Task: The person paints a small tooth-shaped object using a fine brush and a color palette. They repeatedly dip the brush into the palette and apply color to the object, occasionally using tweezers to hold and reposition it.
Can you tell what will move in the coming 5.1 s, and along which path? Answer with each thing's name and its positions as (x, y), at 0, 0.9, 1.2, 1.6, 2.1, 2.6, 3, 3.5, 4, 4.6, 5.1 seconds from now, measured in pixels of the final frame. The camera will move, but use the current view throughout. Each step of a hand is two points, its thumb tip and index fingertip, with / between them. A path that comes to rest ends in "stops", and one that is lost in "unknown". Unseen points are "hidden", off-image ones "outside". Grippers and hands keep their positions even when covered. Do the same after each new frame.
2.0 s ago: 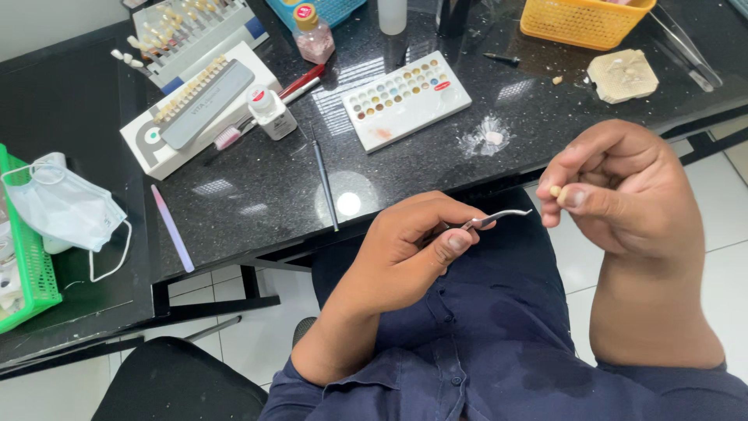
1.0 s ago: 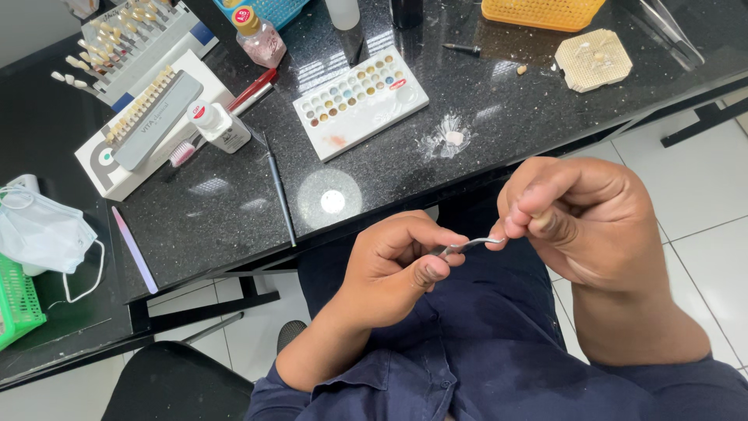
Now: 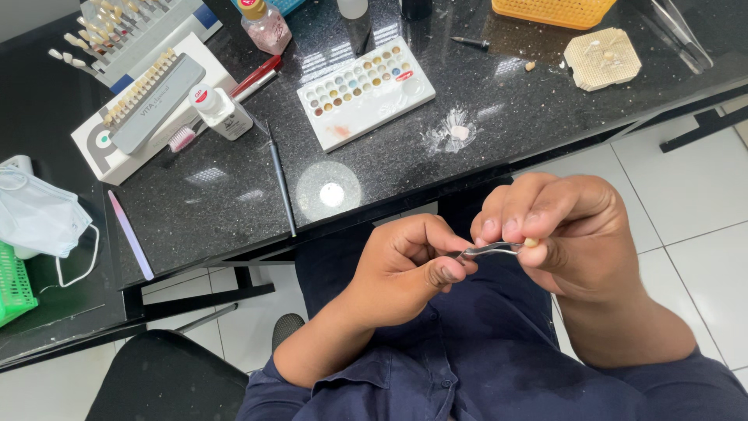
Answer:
small ivory tooth crown: (531, 242) (528, 229) (528, 232) (519, 231) (516, 225) (513, 223) (491, 216) (466, 209) (445, 203) (97, 231) (69, 193)
curved metal tweezers: (477, 250) (475, 244) (474, 244) (473, 245) (470, 243) (469, 242) (469, 241) (470, 242) (411, 226) (120, 266) (113, 240)
fine black paintbrush: (280, 181) (280, 181) (280, 181) (280, 181) (280, 181) (280, 181) (280, 181) (280, 181) (280, 181) (280, 181) (307, 235)
left hand: (455, 267)/(463, 255) (452, 262)/(464, 250) (453, 262)/(465, 250) (453, 263)/(463, 250) (448, 259)/(456, 248) (448, 256)/(459, 246) (451, 255)/(460, 245) (449, 259)/(463, 243) (397, 237)/(418, 218) (95, 278)/(149, 254) (71, 237)/(134, 224)
right hand: (533, 254)/(532, 241) (540, 231)/(517, 230) (543, 231)/(517, 230) (533, 229)/(509, 233) (527, 223)/(508, 229) (522, 223)/(504, 228) (524, 223)/(508, 224) (525, 222)/(508, 220) (551, 199)/(527, 179) (305, 185)/(299, 182) (278, 195)/(268, 192)

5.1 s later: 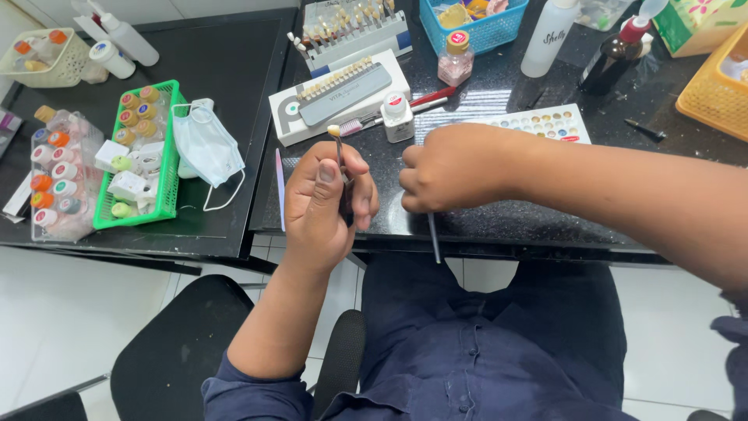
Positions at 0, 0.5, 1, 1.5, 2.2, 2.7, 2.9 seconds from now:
small ivory tooth crown: (334, 131) (411, 82) (482, 38) (488, 43) (422, 68) outside outside
curved metal tweezers: (344, 178) (497, 49) (490, 79) (489, 80) (445, 67) outside outside
fine black paintbrush: (434, 232) (517, 147) (615, 48) (597, 60) (626, 43) (611, 50) (608, 56)
left hand: (324, 165)/(358, 172) (489, 31)/(503, 54) (484, 61)/(495, 83) (484, 64)/(495, 86) (467, 75)/(447, 23) outside outside
right hand: (437, 188)/(430, 183) (613, 13)/(595, 25) (593, 59)/(595, 52) (572, 83)/(574, 76) (588, 57)/(589, 55) (573, 74)/(574, 73) (574, 72)/(576, 71)

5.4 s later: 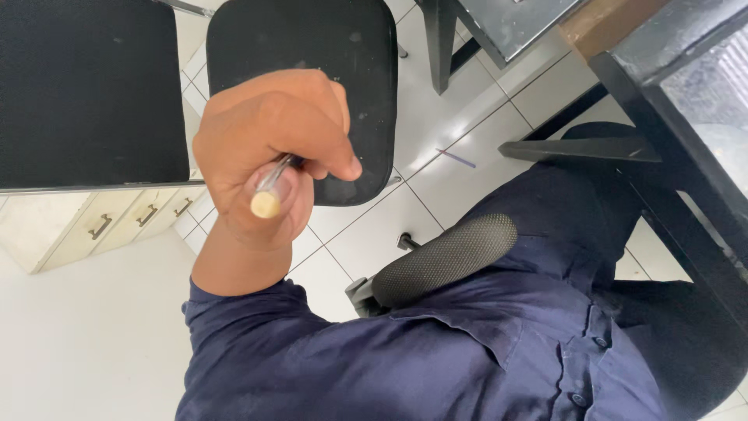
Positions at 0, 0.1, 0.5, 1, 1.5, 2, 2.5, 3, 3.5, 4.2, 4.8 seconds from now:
small ivory tooth crown: (265, 205) (249, 202) (269, 142) outside hidden hidden hidden hidden outside outside outside
curved metal tweezers: (280, 168) (268, 170) (298, 126) outside outside outside outside outside outside outside outside
left hand: (286, 169)/(346, 157) (273, 178)/(327, 167) (300, 138)/(343, 151) outside outside outside outside outside outside outside outside

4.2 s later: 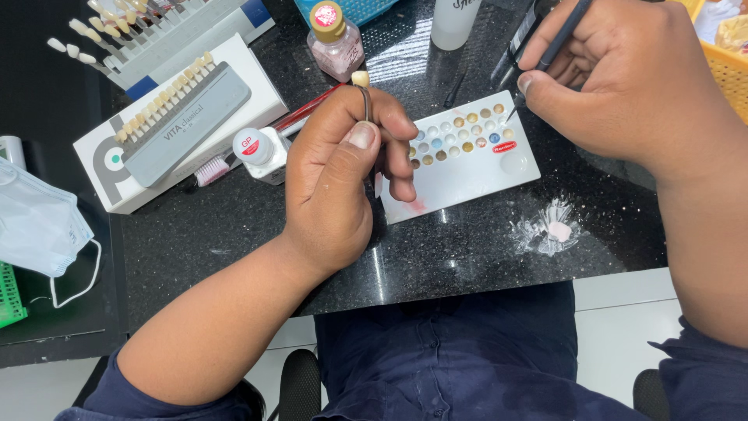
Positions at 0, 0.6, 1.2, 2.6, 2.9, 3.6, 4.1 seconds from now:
small ivory tooth crown: (360, 78) (361, 79) (363, 79) (361, 83) (398, 115) (402, 145) (406, 148)
curved metal tweezers: (369, 118) (369, 119) (371, 119) (372, 131) (405, 137) (415, 169) (419, 167)
fine black paintbrush: (559, 42) (561, 39) (564, 37) (627, 131) (606, 151) (558, 225) (549, 227)
left hand: (361, 128)/(399, 146) (363, 128)/(401, 145) (361, 126)/(402, 146) (363, 139)/(400, 151) (399, 141)/(435, 143) (425, 175)/(423, 191) (427, 176)/(423, 172)
right hand: (528, 71)/(534, 59) (529, 69)/(533, 55) (533, 65)/(536, 55) (557, 136)/(576, 99) (528, 152)/(557, 91) (484, 207)/(488, 176) (488, 215)/(477, 195)

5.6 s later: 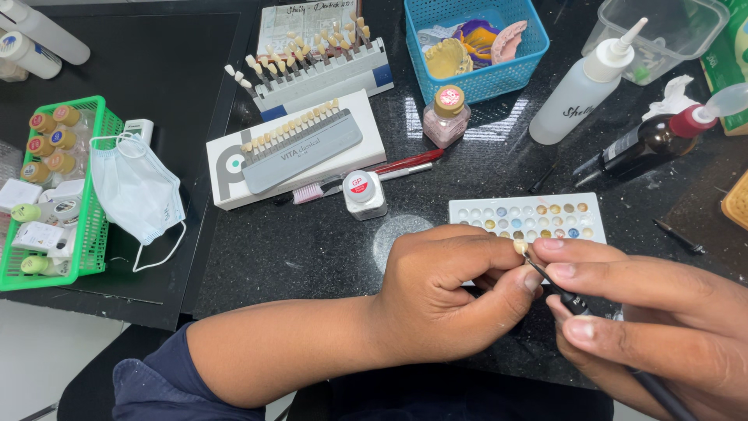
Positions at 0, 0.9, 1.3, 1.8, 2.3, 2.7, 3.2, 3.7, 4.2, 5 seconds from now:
small ivory tooth crown: (520, 247) (519, 257) (520, 262) (521, 260) (524, 259) (527, 262) (530, 263) (532, 266) (532, 264) (529, 260)
curved metal tweezers: (526, 264) (526, 271) (528, 274) (526, 273) (528, 274) (494, 294) (495, 294) hidden hidden (493, 295)
fine black paintbrush: (619, 349) (617, 343) (622, 343) (617, 346) (629, 347) (647, 345) (648, 353) (653, 350) (652, 358) (646, 348)
left hand: (533, 275)/(530, 273) (535, 282)/(533, 270) (534, 285)/(533, 272) (531, 285)/(534, 270) (533, 286)/(535, 268) (532, 284)/(534, 264) stops
right hand: (557, 330)/(581, 317) (556, 333)/(588, 324) (557, 341)/(586, 325) (566, 338)/(592, 327) (573, 331)/(601, 326) (581, 324)/(618, 322) (584, 334)/(620, 328) (585, 335)/(623, 328) (581, 334)/(619, 329) (585, 331)/(616, 325)

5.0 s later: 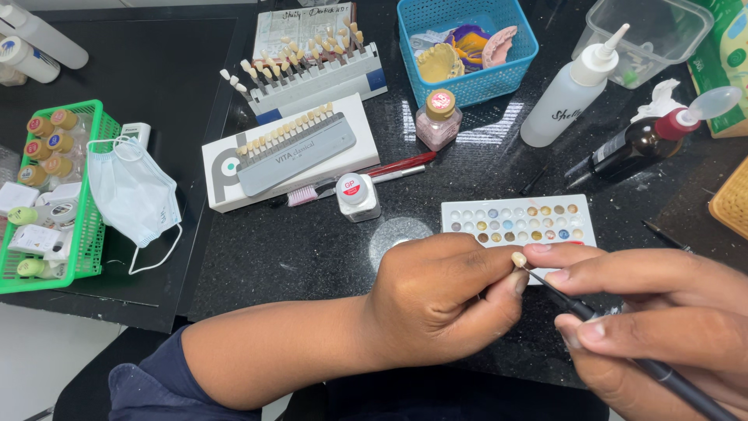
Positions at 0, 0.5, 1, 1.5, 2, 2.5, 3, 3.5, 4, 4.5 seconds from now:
curved metal tweezers: (484, 295) (516, 272) (519, 275) (521, 279) (522, 281) (522, 283) (519, 277) (518, 274) (482, 298) hidden
left hand: (519, 280)/(523, 260) (521, 283)/(526, 263) (529, 295)/(534, 279) (527, 299)/(538, 287) (528, 301)/(539, 285) (529, 303)/(533, 289) (524, 295)/(532, 276) (521, 290)/(529, 266) stops

